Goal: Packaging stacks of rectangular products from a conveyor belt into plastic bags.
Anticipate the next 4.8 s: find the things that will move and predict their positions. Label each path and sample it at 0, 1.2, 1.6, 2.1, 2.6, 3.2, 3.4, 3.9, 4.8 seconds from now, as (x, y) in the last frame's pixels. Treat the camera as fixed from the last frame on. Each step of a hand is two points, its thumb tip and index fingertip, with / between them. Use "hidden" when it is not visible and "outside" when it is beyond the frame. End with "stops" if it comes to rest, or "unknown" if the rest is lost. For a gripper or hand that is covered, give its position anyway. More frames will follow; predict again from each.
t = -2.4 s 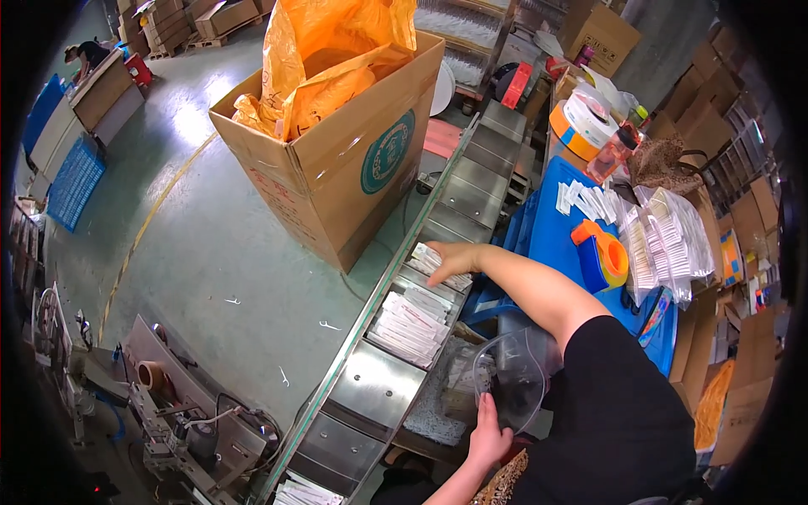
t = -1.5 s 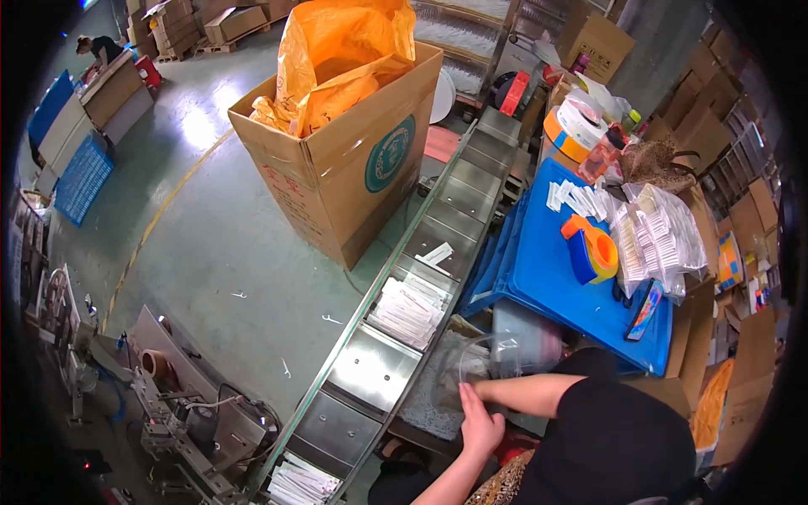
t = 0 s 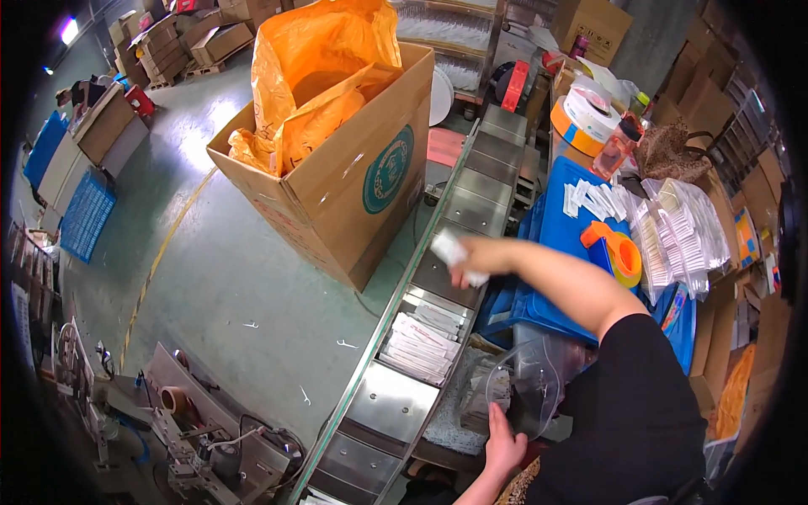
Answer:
clear plastic zip bag: (518, 385) (510, 391) (499, 399) (501, 396) (494, 411) (497, 394) (510, 393) (500, 396) hidden
large stack of white packets: (420, 346) (416, 353) (392, 376) (400, 370) (492, 406) (489, 391) hidden hidden hidden
thin stack of white packets: hidden hidden hidden hidden (434, 332) (434, 332) (434, 332) (434, 332) (419, 341)
left hand: (523, 432)/(495, 404) (529, 432)/(501, 402) (523, 433)/(494, 404) (516, 431)/(485, 403) (503, 425)/(463, 404) (529, 439)/(497, 408) stops
right hand: (454, 263)/(455, 258) (428, 310)/(431, 295) (418, 365)/(417, 299) (428, 342)/(422, 292) (523, 388)/(516, 343) (498, 402)/(493, 373) (515, 397)/(509, 354) (488, 384)/(494, 349) (421, 361)/(405, 321)

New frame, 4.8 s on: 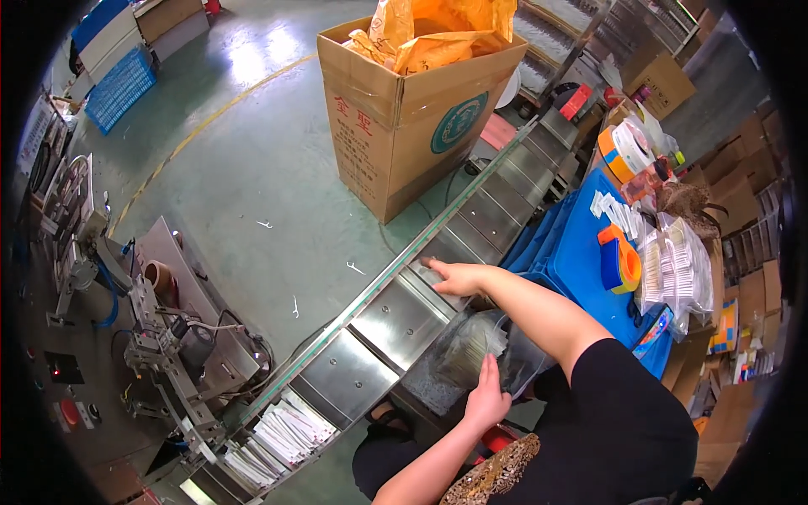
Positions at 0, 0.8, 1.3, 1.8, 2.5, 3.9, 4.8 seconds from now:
clear plastic zip bag: hidden (485, 353) (510, 333) (489, 359) (494, 335) outside outside
thin stack of white packets: (432, 275) (428, 273) (509, 325) hidden hidden hidden hidden
right hand: (431, 292)/(425, 253) (424, 297)/(421, 261) (497, 359)/(495, 353) (508, 338)/(506, 322) (574, 389)/(575, 376) (475, 442)/(451, 400) (484, 433)/(470, 388)

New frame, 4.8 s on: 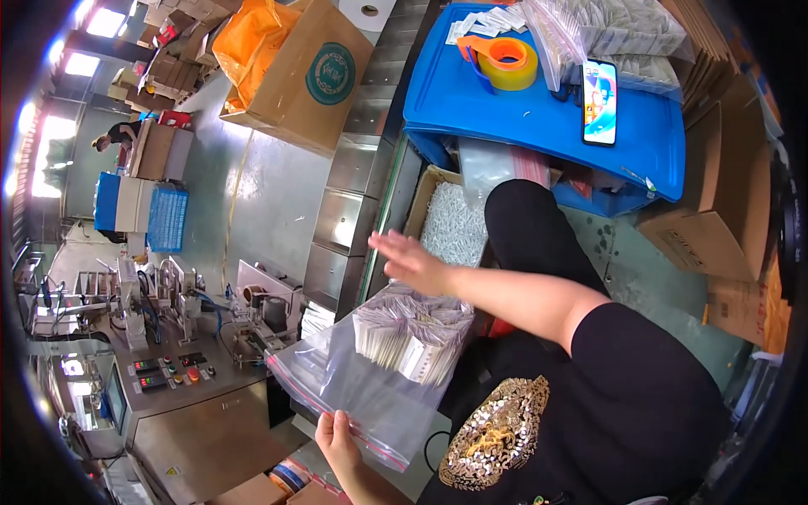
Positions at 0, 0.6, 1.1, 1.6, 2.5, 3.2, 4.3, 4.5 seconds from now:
clear plastic zip bag: (376, 369) (365, 362) (369, 358) (378, 344) (440, 237) (450, 241) stops
left hand: (342, 410)/(348, 423) (312, 403)/(316, 418) (323, 398)/(329, 412) (357, 372)/(356, 376) (421, 249)/(410, 253) (388, 306)/(374, 298) (389, 303)/(379, 303) unknown
right hand: (384, 277)/(373, 245) (419, 305)/(412, 282) (459, 329)/(450, 320) (405, 292)/(402, 276) (504, 211)/(505, 194) (572, 150)/(579, 128) (602, 141)/(616, 110) (603, 142)/(616, 111)

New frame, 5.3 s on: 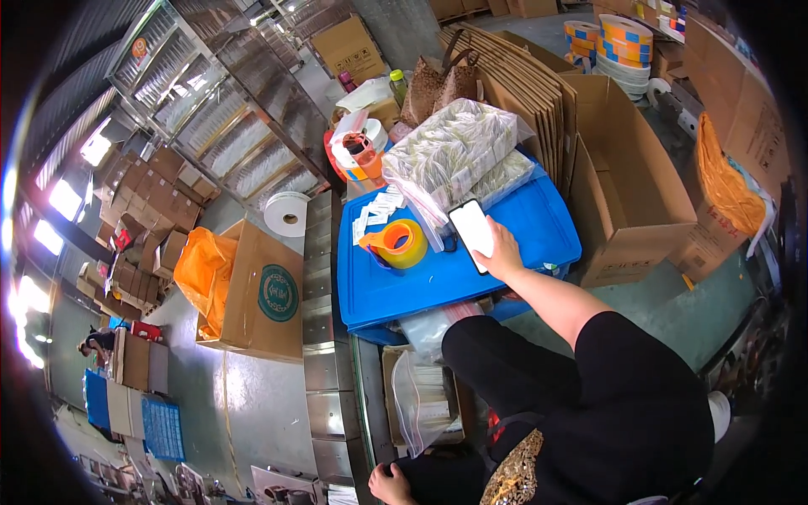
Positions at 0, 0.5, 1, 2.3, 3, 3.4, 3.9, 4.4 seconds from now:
left hand: (395, 462)/(387, 465) (389, 462)/(380, 463) outside outside unknown
right hand: (476, 252)/(491, 216) (467, 250)/(488, 209) (480, 382)/(458, 359) (475, 374)/(454, 352) (477, 376)/(457, 352) (480, 373)/(460, 350) (486, 372)/(464, 349) (489, 365)/(459, 346)

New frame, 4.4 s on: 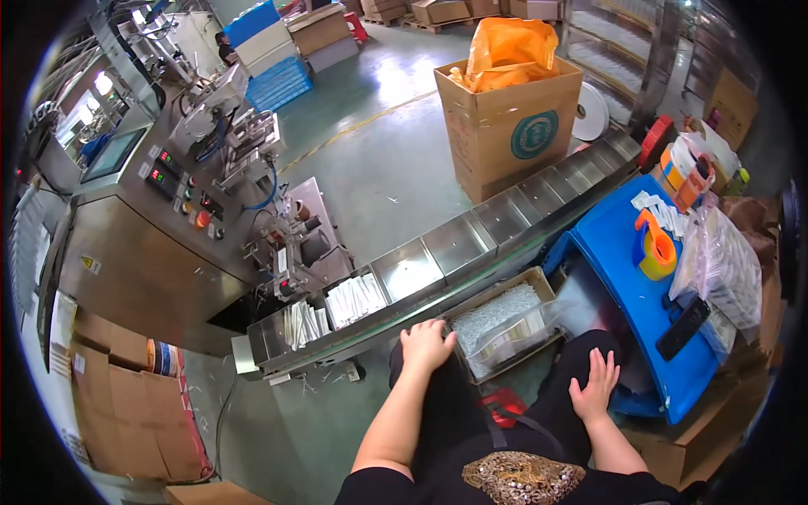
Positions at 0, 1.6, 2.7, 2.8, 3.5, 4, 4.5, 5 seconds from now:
left hand: (456, 337)/(442, 325) (360, 303)/(331, 294) (368, 288)/(352, 284) (368, 290)/(353, 285) (382, 320)/(364, 303) (404, 311)/(386, 292) (449, 344)/(443, 327) (455, 339)/(446, 326)
right hand: (579, 385)/(597, 352) (584, 378)/(595, 346) (586, 377)/(595, 347) (585, 377)/(594, 347) (581, 376)/(588, 348) (580, 376)/(588, 350) (567, 375)/(576, 353) (565, 376)/(576, 354)

